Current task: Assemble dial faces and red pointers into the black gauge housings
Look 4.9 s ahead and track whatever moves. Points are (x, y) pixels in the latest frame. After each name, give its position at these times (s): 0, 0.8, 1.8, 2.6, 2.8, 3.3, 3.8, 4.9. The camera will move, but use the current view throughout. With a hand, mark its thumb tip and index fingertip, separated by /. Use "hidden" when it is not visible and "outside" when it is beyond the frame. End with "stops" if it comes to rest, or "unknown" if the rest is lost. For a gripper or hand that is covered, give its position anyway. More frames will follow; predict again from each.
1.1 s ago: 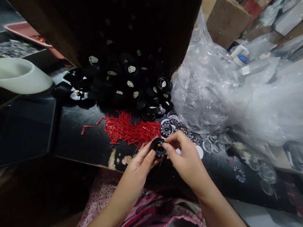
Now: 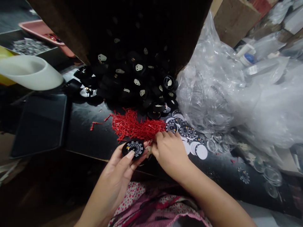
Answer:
black round gauge housing: (133, 149) (147, 145) (155, 148) (161, 145) (161, 146) (160, 152) (161, 150) (170, 150)
black printed dial face: (134, 149) (148, 145) (155, 148) (162, 145) (163, 147) hidden hidden (171, 150)
red gauge pointer: hidden (161, 144) (165, 146) (163, 147) hidden hidden hidden (171, 149)
left hand: (134, 148)/(136, 142) (149, 145)/(153, 141) (155, 148)/(158, 146) (163, 149)/(162, 138) (163, 150)/(163, 141) (162, 156)/(163, 145) (161, 153)/(162, 140) (166, 144)/(172, 141)
right hand: (156, 141)/(157, 141) (161, 147)/(163, 146) (167, 149)/(166, 150) (168, 149)/(167, 155) (168, 151)/(169, 157) (168, 156)/(169, 164) (168, 151)/(164, 152) (181, 147)/(173, 139)

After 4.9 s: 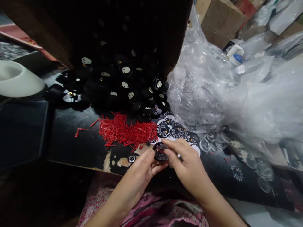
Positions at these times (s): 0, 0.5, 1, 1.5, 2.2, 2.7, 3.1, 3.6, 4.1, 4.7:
black round gauge housing: (161, 153) (162, 159) hidden hidden hidden hidden hidden hidden hidden hidden
clear round gauge cover: (161, 150) (163, 159) hidden hidden hidden hidden hidden hidden hidden hidden
black round gauge housing: hidden hidden hidden hidden hidden hidden hidden (73, 131) (67, 124) (154, 167)
left hand: (157, 147)/(163, 143) (167, 161)/(170, 148) unknown
right hand: (171, 150)/(163, 141) (166, 140)/(166, 154) (191, 175)/(188, 176) (191, 170)/(189, 172) (165, 151)/(162, 158) (173, 159)/(170, 165) (179, 154)/(175, 153) (176, 155)/(171, 155) (167, 165)/(161, 166) (162, 156)/(160, 155)

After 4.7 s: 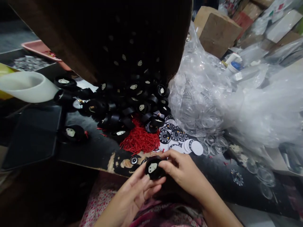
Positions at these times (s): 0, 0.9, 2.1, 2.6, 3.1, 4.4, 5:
black round gauge housing: (154, 168) (152, 154) (161, 158) (159, 175) (143, 161) (154, 157) (157, 160)
black printed dial face: hidden hidden (163, 159) (159, 176) (145, 161) (156, 159) (158, 161)
left hand: (150, 172)/(152, 159) (143, 150)/(152, 147) (159, 161)/(161, 150) (159, 177)/(160, 165) (145, 160)/(146, 151) (156, 162)/(157, 154) (157, 163)/(159, 151)
right hand: (162, 158)/(160, 157) (192, 135)/(188, 133) (168, 154)/(168, 154) (170, 175)/(163, 164) (162, 153)/(164, 155) (161, 162)/(161, 168) (162, 164)/(164, 173)

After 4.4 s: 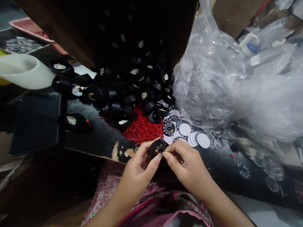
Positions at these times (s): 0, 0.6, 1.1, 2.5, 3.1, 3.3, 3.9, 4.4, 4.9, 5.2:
black round gauge housing: (158, 148) (161, 150) (159, 147) (171, 154) hidden hidden hidden hidden hidden hidden
black round gauge housing: (74, 122) (74, 122) (74, 122) (74, 122) (74, 122) (69, 122) (145, 163) (154, 151) (158, 146) (160, 144)
black printed dial face: hidden hidden hidden hidden hidden hidden hidden (186, 129) (173, 146) (174, 150)
left hand: (160, 153)/(161, 144) (161, 153)/(163, 141) (158, 147)/(159, 139) (174, 155)/(176, 143) (85, 170)/(73, 150) (76, 127)/(72, 109) (156, 168)/(149, 149) (148, 146)/(153, 141) (149, 138)/(160, 135) (154, 140)/(161, 134)
right hand: (166, 153)/(166, 159) (166, 155)/(168, 164) (167, 148)/(165, 151) (177, 135)/(175, 148) (155, 153)/(153, 157) (154, 158)/(152, 164) (165, 153)/(165, 150) (189, 132)/(185, 121) (173, 145)/(171, 136) (176, 143)/(175, 144)

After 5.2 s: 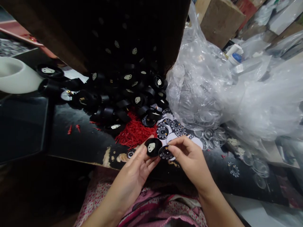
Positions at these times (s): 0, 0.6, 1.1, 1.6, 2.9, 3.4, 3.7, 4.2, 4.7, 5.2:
black round gauge housing: (153, 148) (159, 156) (147, 161) (128, 150) (149, 151) (149, 155) (149, 157) (153, 152) (159, 152) (160, 151)
black printed dial face: (166, 153) (161, 157) (148, 161) (129, 150) (151, 152) (151, 156) (154, 155) (157, 154) (160, 152) (161, 151)
red gauge pointer: hidden hidden hidden hidden (152, 154) hidden hidden hidden (160, 153) (162, 152)
left hand: (147, 144)/(154, 138) (157, 152)/(163, 144) (148, 160)/(150, 150) (129, 147)/(135, 143) (153, 157)/(152, 146) (153, 159)/(153, 150) (152, 159)/(153, 149) (151, 153)/(152, 143) (153, 152)/(156, 142) (154, 151)/(158, 141)
right hand: (168, 146)/(167, 147) (164, 150)/(165, 151) (161, 155)/(156, 151) (159, 143)/(159, 145) (157, 156)/(157, 161) (157, 158)/(159, 167) (157, 159)/(161, 170) (159, 151)/(156, 156) (187, 120)/(187, 115) (188, 111)/(187, 110)

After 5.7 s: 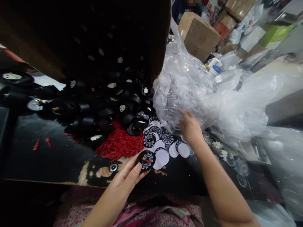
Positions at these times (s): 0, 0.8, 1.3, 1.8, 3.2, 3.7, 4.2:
black round gauge housing: (146, 160) (148, 171) hidden hidden hidden hidden hidden
black round gauge housing: hidden hidden hidden hidden (130, 164) (137, 160) (140, 164)
black printed dial face: hidden hidden hidden hidden (153, 152) (141, 160) (142, 164)
left hand: (139, 161)/(144, 151) (151, 173)/(153, 155) unknown
right hand: (182, 120)/(179, 110) (152, 151)/(152, 165) unknown

